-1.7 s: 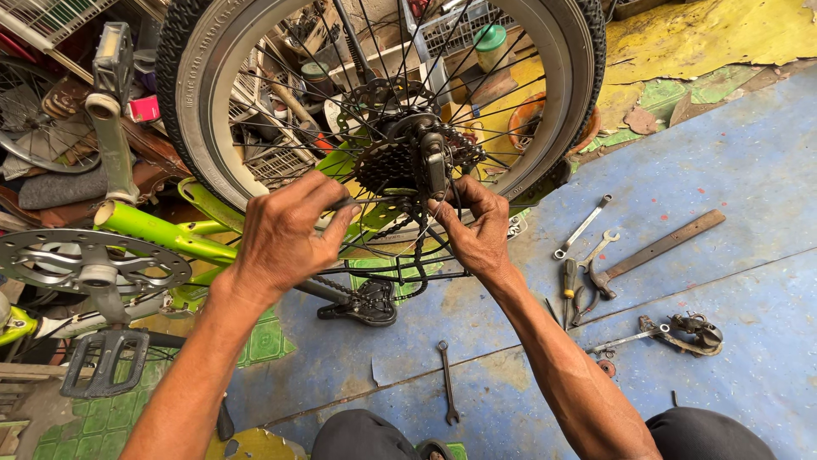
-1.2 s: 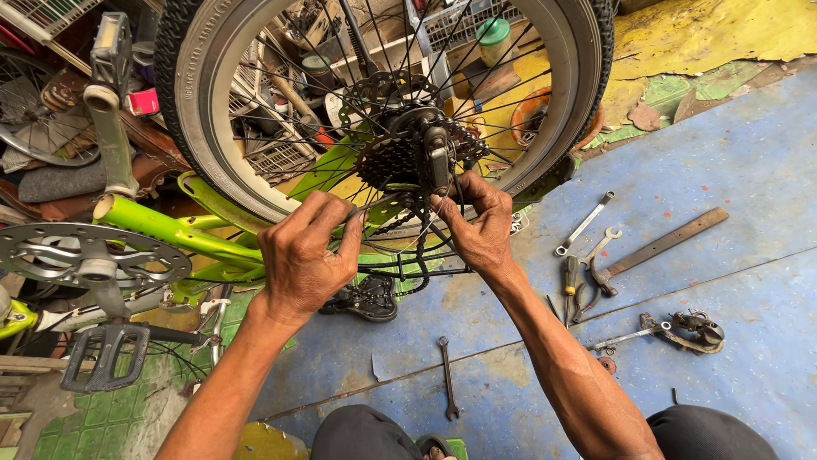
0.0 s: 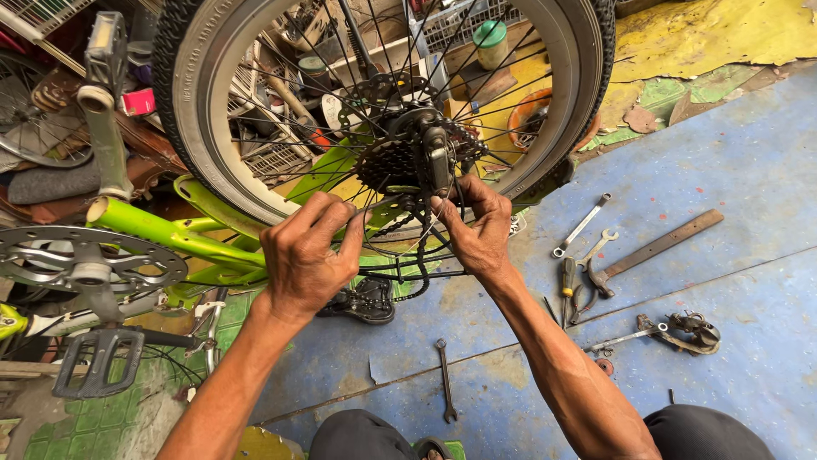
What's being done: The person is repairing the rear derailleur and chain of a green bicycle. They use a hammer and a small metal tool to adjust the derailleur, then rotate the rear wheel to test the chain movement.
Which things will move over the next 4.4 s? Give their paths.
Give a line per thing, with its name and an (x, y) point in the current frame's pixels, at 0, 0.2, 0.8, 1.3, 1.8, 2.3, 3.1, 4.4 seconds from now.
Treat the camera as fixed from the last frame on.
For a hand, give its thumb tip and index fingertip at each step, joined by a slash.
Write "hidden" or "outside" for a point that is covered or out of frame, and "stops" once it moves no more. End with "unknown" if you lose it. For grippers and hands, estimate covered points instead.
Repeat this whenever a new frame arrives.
small thin metal punch tool: (366, 208) (367, 211) (371, 205) (370, 202) (375, 207) (378, 215) stops
right hand: (434, 200)/(444, 204) (434, 201)/(444, 203) (433, 199)/(442, 202) (433, 201)/(442, 201) (433, 200)/(442, 202) (433, 200)/(441, 203) (434, 199)/(444, 203) (432, 220)/(444, 199)

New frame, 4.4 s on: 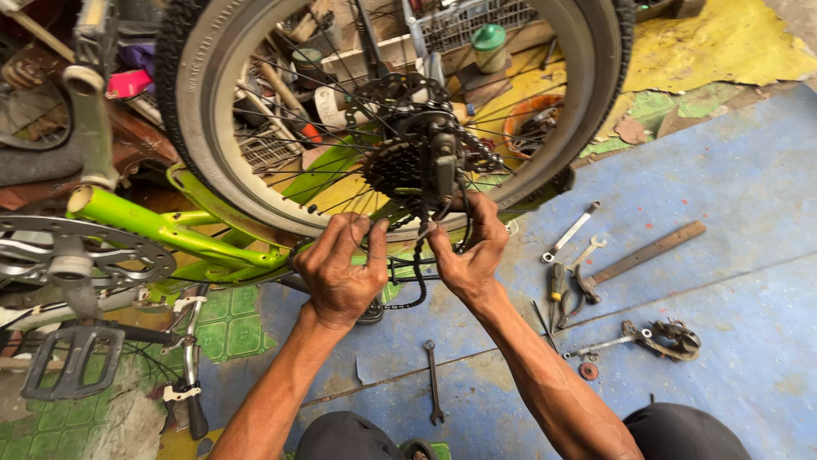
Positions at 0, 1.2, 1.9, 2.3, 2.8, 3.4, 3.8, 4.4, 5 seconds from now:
claw hammer with wooden handle: (637, 257) (637, 257) (637, 257) (660, 259) (665, 312) (531, 330) (522, 338) (529, 338) (511, 341)
right hand: (435, 223)/(448, 202) (629, 128)/(632, 144) (618, 275)/(596, 240) (609, 266)/(607, 252) (629, 283)/(633, 276) (520, 269)/(509, 270) (508, 284)/(496, 280) (518, 278)/(503, 274) (500, 277)/(487, 283)

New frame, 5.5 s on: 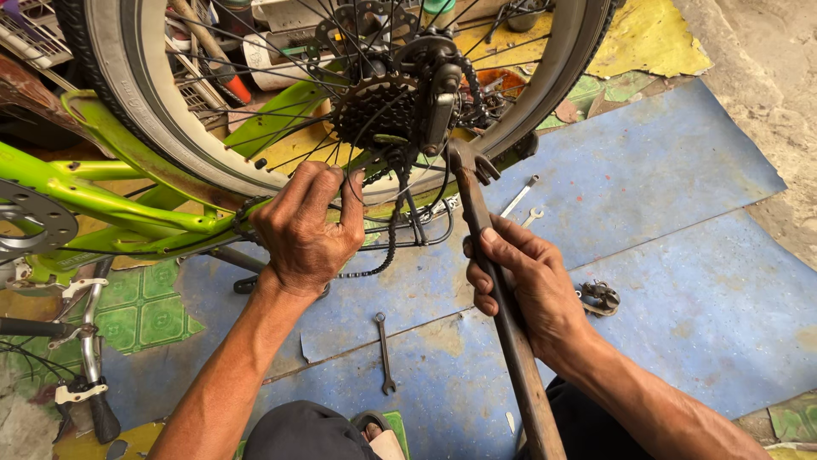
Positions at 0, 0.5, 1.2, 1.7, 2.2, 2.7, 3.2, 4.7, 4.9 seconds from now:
claw hammer with wooden handle: (499, 294) (498, 292) (488, 292) (501, 301) (572, 273) (558, 311) (530, 331) (507, 334) (509, 336)
small thin metal punch tool: hidden hidden hidden hidden (401, 264) (456, 325) (452, 341) stops
dark combination wrench: (384, 353) (384, 353) (384, 353) (384, 353) (384, 353) (384, 353) (384, 353) (466, 296) (459, 299)
left hand: (355, 173)/(343, 182) (355, 172)/(342, 180) (356, 175)/(344, 182) (335, 174)/(323, 184) (403, 271)/(395, 258) (451, 346)/(452, 345) (417, 318)/(419, 305) (475, 291)/(473, 285) (464, 294)/(458, 291)
right hand: (489, 236)/(468, 225) (488, 233)/(472, 237) (483, 234)/(468, 244) (494, 246)/(479, 243) (557, 198)/(549, 213) (538, 321)/(543, 313) (563, 290)/(560, 274) (527, 354)/(525, 330) (524, 353)/(532, 333)

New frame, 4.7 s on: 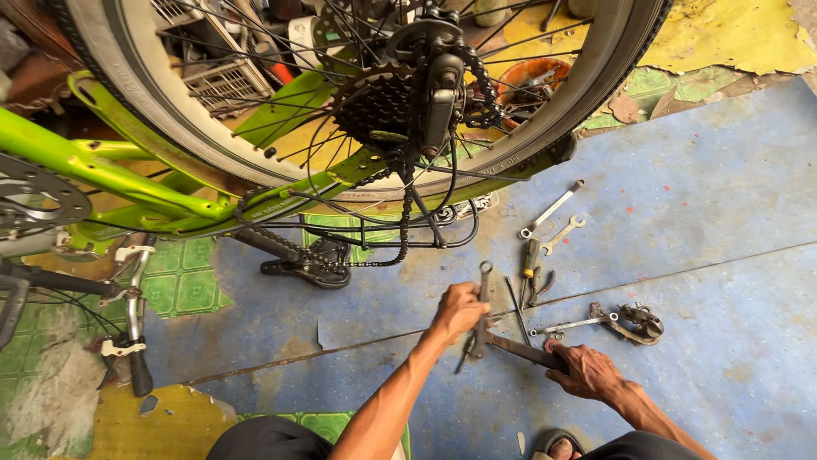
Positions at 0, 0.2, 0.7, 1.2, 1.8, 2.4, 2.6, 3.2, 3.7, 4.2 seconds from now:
claw hammer with wooden handle: (526, 351) (528, 353) (537, 356) (541, 350) (554, 337) (554, 337) (554, 337) (555, 332) (559, 345) (569, 356)
small thin metal punch tool: (466, 351) (466, 351) (466, 351) (466, 351) (466, 351) (466, 351) (466, 351) (493, 318) (535, 266) (493, 207)
dark combination wrench: (483, 307) (477, 308) (440, 330) (432, 327) (433, 318) (436, 319) (436, 318) (425, 331) stops
left hand: (494, 302)/(493, 294) (483, 303)/(478, 299) (445, 336)/(444, 330) (446, 329)/(437, 319) (449, 329)/(439, 305) (458, 336)/(450, 313) (462, 336)/(455, 319) (473, 355)/(458, 343) (547, 295)/(545, 278) (505, 219)/(501, 201)
right hand: (546, 375)/(548, 348) (543, 373)/(556, 353) (550, 374)/(555, 355) (554, 369)/(546, 341) (541, 296)/(540, 290) (513, 309)/(521, 309) (516, 300)/(525, 303) (533, 344)/(529, 305) (546, 346)/(528, 313) (541, 356)/(546, 338)

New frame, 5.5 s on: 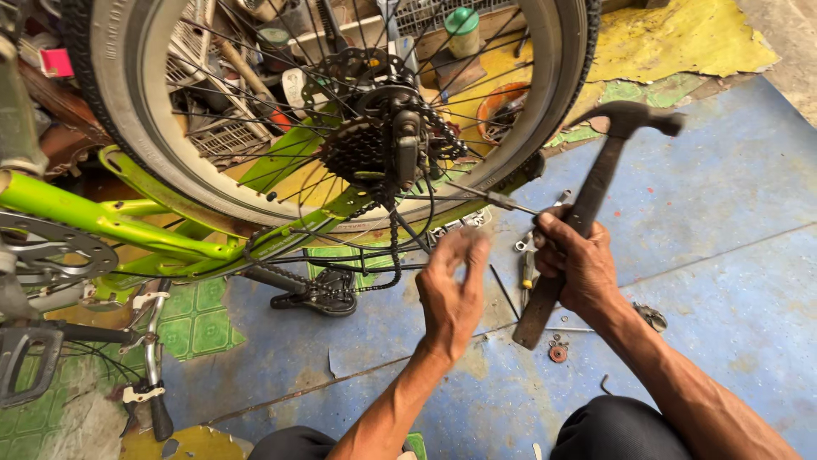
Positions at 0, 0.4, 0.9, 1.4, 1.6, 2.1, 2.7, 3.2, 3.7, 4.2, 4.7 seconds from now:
claw hammer with wooden handle: (578, 224) (557, 238) (570, 225) (560, 223) (550, 222) (516, 248) stops
small thin metal punch tool: (498, 201) (479, 205) (517, 242) (492, 192) (487, 185) (467, 200) stops
left hand: (485, 241)/(480, 229) (480, 217)/(483, 210) (508, 250)/(515, 251) (454, 217)/(453, 200) (450, 199)/(450, 182) (447, 204)/(450, 181) (453, 205)/(450, 192) (465, 206)/(456, 196) (461, 205)/(454, 193) (461, 205)/(454, 194) (452, 201)/(451, 192)
right hand: (547, 219)/(546, 224) (527, 234)/(526, 240) (535, 223)/(534, 231) (538, 189)/(535, 199) (528, 184)/(522, 194) (504, 203)/(500, 215) (497, 206)/(492, 218) (496, 203)/(489, 216) stops

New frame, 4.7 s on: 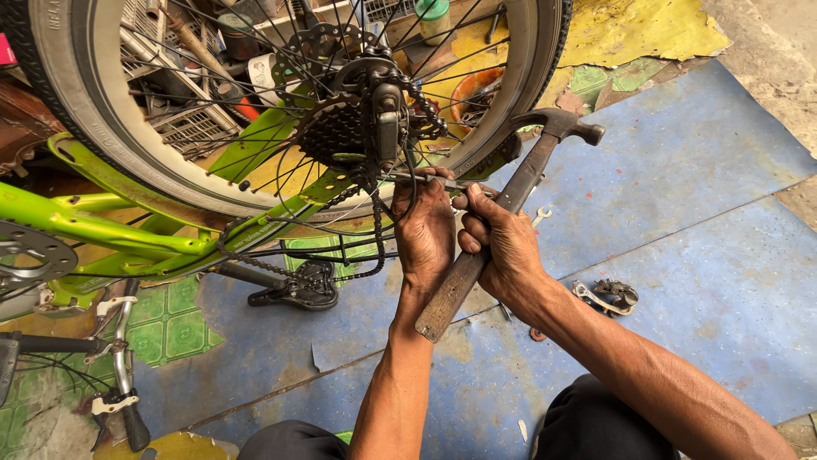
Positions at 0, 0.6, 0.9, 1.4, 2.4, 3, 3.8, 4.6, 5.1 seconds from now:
claw hammer with wooden handle: (494, 225) (520, 237) (538, 311) (525, 314) (522, 310) (520, 313) (511, 318) (521, 314) (511, 315)
right hand: (477, 186)/(469, 193) (539, 189)/(504, 195) (553, 253)/(534, 278) (538, 268)/(522, 297) (532, 260)/(516, 282) (529, 267)/(514, 290) (520, 273)/(500, 297) (531, 266)/(515, 291) (519, 271)/(506, 299)

